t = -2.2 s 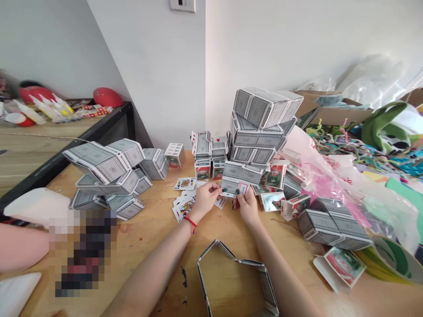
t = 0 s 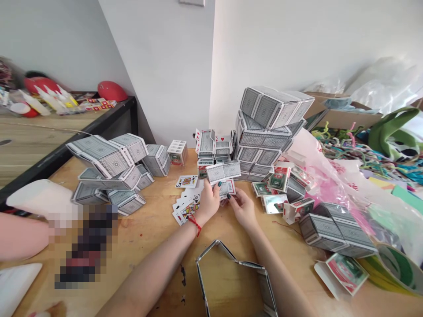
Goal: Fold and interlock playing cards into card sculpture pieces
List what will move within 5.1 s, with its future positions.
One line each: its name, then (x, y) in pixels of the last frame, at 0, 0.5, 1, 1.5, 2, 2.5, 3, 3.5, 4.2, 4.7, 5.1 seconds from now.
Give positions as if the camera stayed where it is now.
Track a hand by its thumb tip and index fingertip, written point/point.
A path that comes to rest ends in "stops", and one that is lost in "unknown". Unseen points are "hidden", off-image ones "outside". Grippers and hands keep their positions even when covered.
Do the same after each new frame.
interlocked folded card piece: (223, 177) (222, 176) (230, 181) (234, 185) (231, 187) (229, 184) (220, 180) (204, 173) (222, 191) (225, 201) (225, 201)
joker playing card: hidden hidden hidden hidden hidden hidden hidden (221, 192) (242, 182) stops
left hand: (218, 184)/(216, 178) (227, 189)/(217, 178) (228, 192)/(225, 179) (233, 197)/(228, 180) (231, 196)/(228, 189) (229, 192)/(228, 185) (222, 188)/(220, 185) (209, 181)/(208, 182) (219, 195)/(221, 190) (221, 205)/(224, 201) (221, 204)/(224, 200)
right hand: (229, 197)/(227, 189) (224, 205)/(220, 191) (229, 197)/(223, 200) (225, 198)/(222, 204) (222, 197)/(219, 204) (222, 198)/(221, 209) (221, 198)/(221, 209) (218, 200)/(227, 184) (245, 185)/(244, 185) (244, 183)/(243, 181) (245, 183)/(245, 182)

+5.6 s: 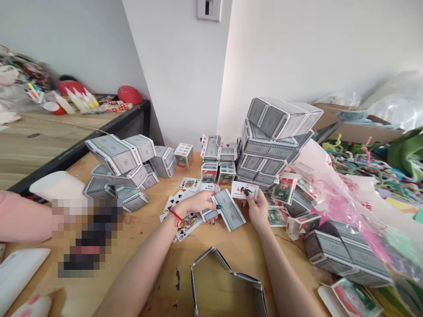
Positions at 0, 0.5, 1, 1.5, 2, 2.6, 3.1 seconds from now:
joker playing card: (245, 191) (241, 196) (241, 199) (240, 200) (236, 199) (234, 199) (243, 195)
left hand: (221, 210)/(224, 206) (220, 208)/(224, 203) (220, 211)/(224, 206) (220, 212)/(224, 206) (220, 212)/(224, 206) (221, 212)/(224, 207) (215, 198)/(221, 190)
right hand: (247, 193)/(247, 193) (244, 197)/(244, 196) (245, 200)/(243, 197) (241, 200)/(240, 198) (235, 202)/(236, 202) (232, 203)/(231, 203) (241, 197)/(241, 198)

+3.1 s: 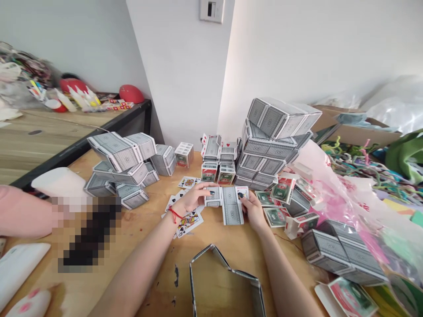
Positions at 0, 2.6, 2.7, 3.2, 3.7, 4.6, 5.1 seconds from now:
joker playing card: (242, 194) hidden (239, 198) (236, 197) (237, 198) stops

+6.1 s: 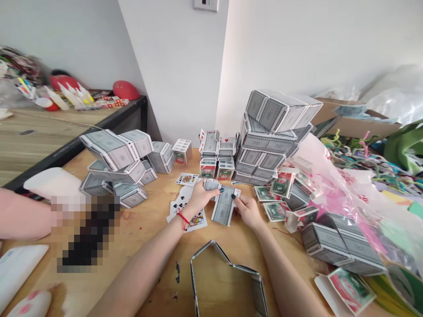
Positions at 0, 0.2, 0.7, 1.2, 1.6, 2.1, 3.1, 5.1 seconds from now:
interlocked folded card piece: (221, 202) (222, 201) (221, 199) (222, 201) (221, 202) (222, 203) (222, 201) (226, 194)
left hand: (221, 191)/(217, 185) (220, 190)/(216, 185) (221, 188)/(217, 183) (222, 190)/(216, 185) (222, 192)/(216, 187) (223, 192)/(217, 187) (221, 190)/(216, 185) (215, 184)/(212, 176)
right hand: (234, 196)/(239, 209) (233, 197)/(241, 210) (238, 197)/(235, 203) (236, 198)/(232, 200) (231, 196)/(230, 200) (231, 194)/(234, 203) (230, 203)/(228, 199) (247, 187)/(233, 194)

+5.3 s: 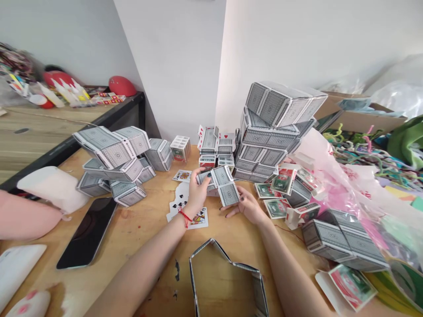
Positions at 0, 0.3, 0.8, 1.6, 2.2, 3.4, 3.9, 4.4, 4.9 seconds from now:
interlocked folded card piece: (223, 185) (225, 185) (223, 192) (225, 195) (208, 177) (208, 185) (211, 185) stops
queen playing card: (196, 218) (196, 218) (196, 218) (196, 218) (199, 221) (240, 184) (244, 180) (242, 185) (242, 188)
left hand: (210, 178)/(206, 170) (211, 181)/(208, 176) (218, 187)/(219, 174) (225, 194)/(222, 181) (207, 178)/(204, 165) (207, 183)/(207, 172) stops
right hand: (239, 196)/(228, 190) (233, 194)/(233, 192) (239, 187)/(235, 197) (235, 189)/(235, 194) (201, 234)/(206, 213) (243, 190)/(242, 187) (246, 187)/(249, 178) (244, 188)/(245, 180) (242, 191)/(241, 182)

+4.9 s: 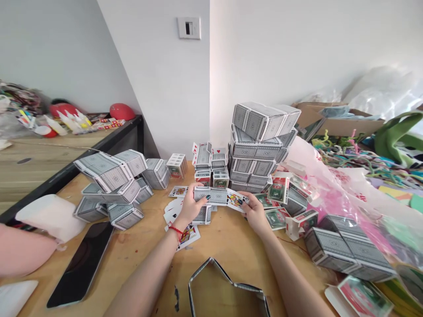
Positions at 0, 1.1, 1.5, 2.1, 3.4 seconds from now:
interlocked folded card piece: (210, 200) (214, 206) stops
left hand: (206, 198)/(203, 187) (210, 203)/(210, 192) (210, 202)/(210, 192) (213, 203)/(210, 193) (214, 203)/(211, 194)
right hand: (240, 203)/(238, 194) (236, 203)/(236, 200) stops

